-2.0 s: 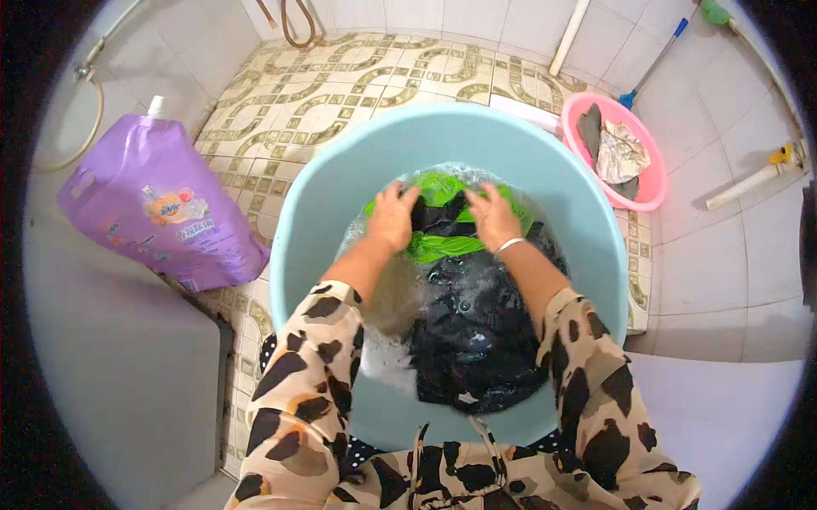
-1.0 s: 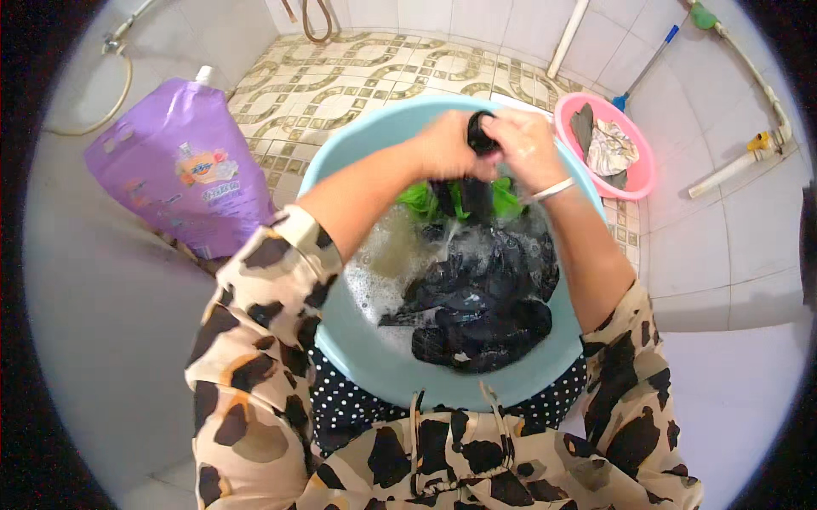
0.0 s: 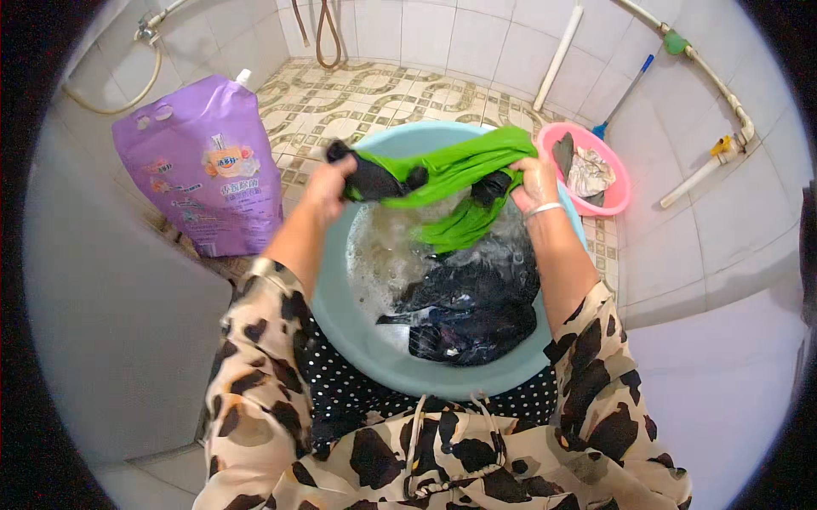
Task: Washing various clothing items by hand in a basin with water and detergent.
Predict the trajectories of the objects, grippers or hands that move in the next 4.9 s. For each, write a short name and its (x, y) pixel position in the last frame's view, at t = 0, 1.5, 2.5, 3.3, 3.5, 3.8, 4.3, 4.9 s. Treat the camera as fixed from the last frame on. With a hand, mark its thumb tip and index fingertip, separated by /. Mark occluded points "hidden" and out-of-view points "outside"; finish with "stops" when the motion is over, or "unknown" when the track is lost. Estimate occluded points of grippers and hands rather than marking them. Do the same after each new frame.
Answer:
green shirt with black trim: (447, 176) (458, 244) (456, 241) (452, 284) (462, 282) (468, 288) (462, 298) (447, 311)
left hand: (353, 154)/(358, 156) (450, 274)/(435, 241) (388, 230)/(413, 227) (405, 233)/(431, 235) (412, 248)/(436, 255) (428, 259)/(453, 271) (410, 241)/(455, 266) (406, 251)/(456, 273)
right hand: (504, 160)/(511, 134) (448, 212)/(446, 214) (497, 252)/(481, 211) (505, 255)/(501, 252) (520, 229)/(514, 231) (525, 228)/(519, 230) (509, 247)/(512, 245) (471, 286)/(467, 274)

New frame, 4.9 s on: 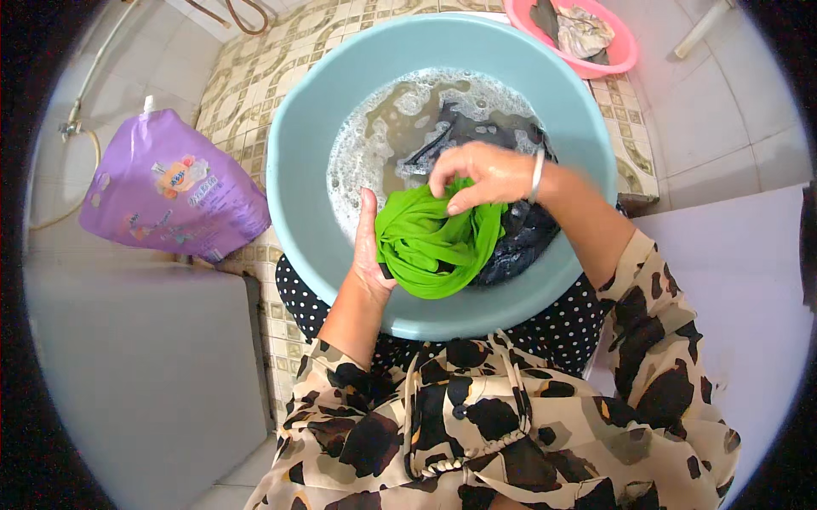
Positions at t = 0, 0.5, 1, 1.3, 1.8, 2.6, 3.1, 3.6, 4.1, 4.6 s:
green shirt with black trim: (437, 240) (443, 224) (429, 223) (438, 206) (420, 202) (455, 199) (457, 158) (442, 192) (416, 224) (392, 214)
left hand: (364, 189)/(434, 191) (390, 201)/(437, 195) (360, 189)/(410, 179) (360, 187)/(407, 172) (361, 162)/(384, 153) (436, 251)/(422, 198) (484, 242)/(469, 208) (374, 172)/(427, 185) (387, 186)/(413, 179) (343, 205)/(406, 155)
right hand: (451, 203)/(444, 190) (412, 149)/(420, 152) (467, 169)/(475, 174) (492, 125)/(495, 129) (502, 161)/(501, 146) (475, 148)/(435, 153) (436, 191)/(437, 185) (433, 168)/(430, 161) (388, 194)/(398, 172) (482, 150)/(438, 159)

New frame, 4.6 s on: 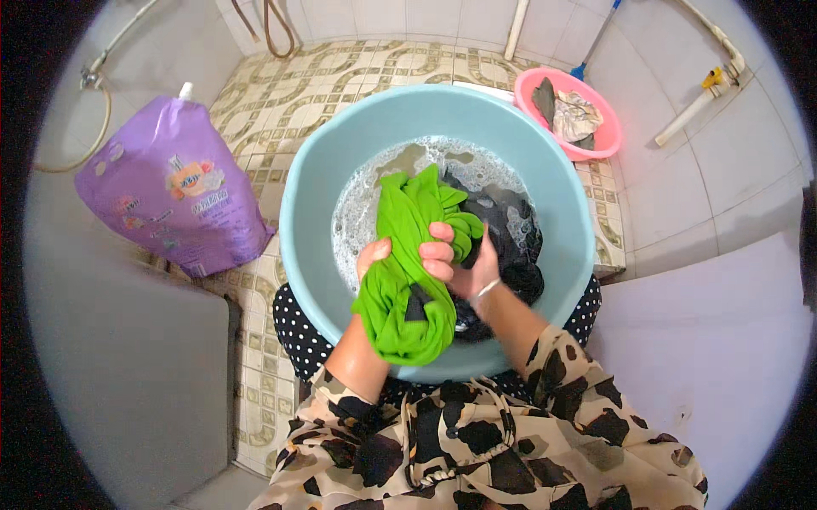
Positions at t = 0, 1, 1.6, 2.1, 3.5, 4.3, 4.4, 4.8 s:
green shirt with black trim: (411, 261) (424, 271) (455, 251) (434, 225) (446, 212) (448, 228) (446, 233) (425, 241)
left hand: (385, 244)/(440, 212) (421, 254)/(464, 250) (477, 255)/(457, 233) (428, 258)/(420, 229) (390, 222)/(385, 172) (524, 278)/(535, 259) (523, 273)/(534, 251) (497, 290)/(506, 265)
right hand: (488, 218)/(451, 220) (450, 185)/(414, 202) (445, 186)/(449, 183) (432, 195)/(439, 169) (524, 182)/(512, 180) (437, 180)/(429, 178) (431, 185)/(426, 181) (415, 200)/(419, 188)

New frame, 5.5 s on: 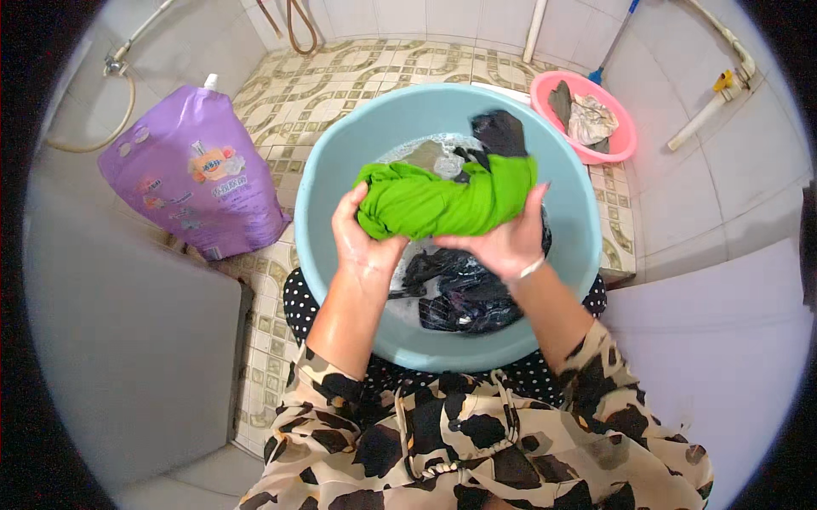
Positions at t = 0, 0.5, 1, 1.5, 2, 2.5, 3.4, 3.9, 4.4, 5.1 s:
green shirt with black trim: (447, 198) (510, 206) (614, 94) (581, 120) stops
black garment: (466, 287) (466, 287) (466, 287) (466, 287) (480, 271) (438, 250) (438, 232) (467, 260) (485, 276) (485, 276)
blue cloth: hidden hidden hidden hidden hidden hidden (477, 269) (534, 189) (483, 190) (442, 242)
left hand: (366, 181)/(389, 165) (424, 200)/(449, 197) (398, 233)/(424, 238) (394, 250)/(400, 249) (455, 268)/(441, 244) (360, 186)/(358, 189) (392, 174)/(393, 167) (454, 231)/(450, 220) (443, 217)/(463, 220) (427, 217)/(446, 213)
right hand: (551, 175)/(487, 158) (554, 221)/(531, 180) (623, 85)/(610, 91) (510, 241)/(515, 239) (482, 228)/(489, 220) (498, 286)/(492, 251) (500, 296)/(498, 279) (550, 158)/(532, 151) (500, 168)/(474, 151) (400, 258)/(410, 243)

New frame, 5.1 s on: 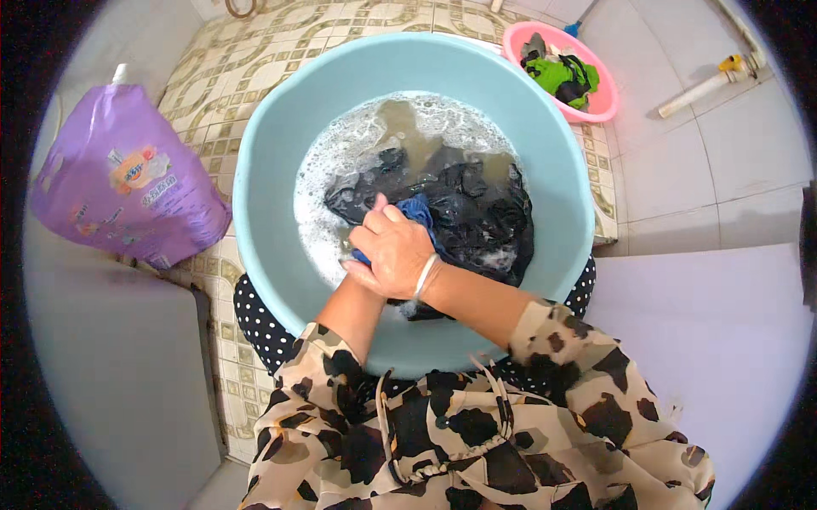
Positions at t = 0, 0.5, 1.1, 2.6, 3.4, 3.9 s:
black garment: (466, 217) (466, 217) (466, 217) (466, 217) (461, 241) (469, 241)
blue cloth: (411, 223) (409, 216) (431, 212) (468, 162) (400, 211) (357, 228)
left hand: (393, 193)/(414, 189) (356, 173)/(379, 172) (408, 194)/(428, 194) (347, 177)/(350, 167) (402, 166)/(424, 154) (339, 217)/(364, 209)
right hand: (368, 246)/(377, 229) (455, 242)/(453, 229) (415, 191)/(428, 188) (589, 71)/(558, 73) (494, 245)/(497, 233) (393, 299)/(378, 264)

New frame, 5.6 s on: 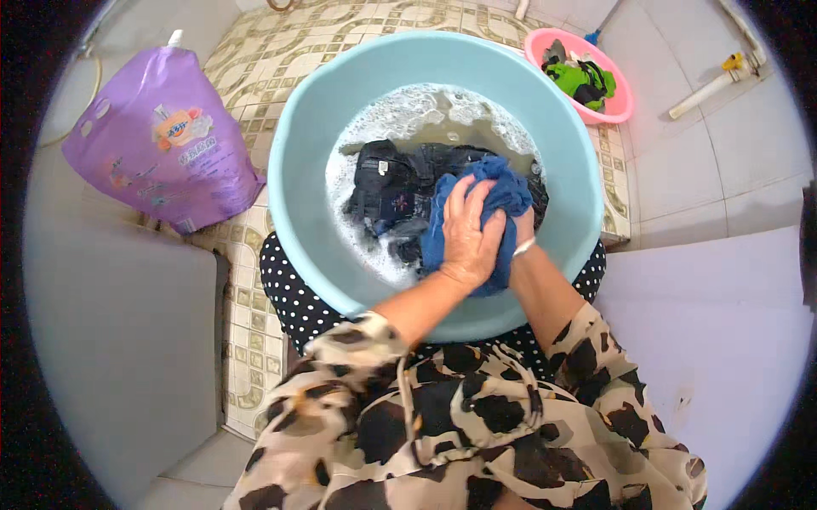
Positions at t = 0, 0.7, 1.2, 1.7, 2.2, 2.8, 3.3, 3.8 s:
black garment: (408, 198) (457, 216) (474, 211) (469, 215) (478, 221) (463, 240) (466, 252) (466, 252)
blue cloth: (475, 214) (450, 204) (428, 180) (423, 207) (437, 179) (411, 221) (424, 159) (400, 192)
left hand: (498, 207)/(481, 182) (424, 160)/(448, 165) (439, 180)/(435, 177) (442, 187)/(434, 184) (436, 154)/(448, 167) (412, 173)/(401, 183) (372, 120)/(406, 113) (388, 165)/(417, 165)
right hand: (512, 183)/(495, 173) (518, 167)/(497, 156) (546, 163)/(533, 146) (547, 166)/(535, 148) (512, 179)/(484, 173) (515, 215)/(474, 209) (457, 212)/(442, 168) (384, 229)/(382, 212)

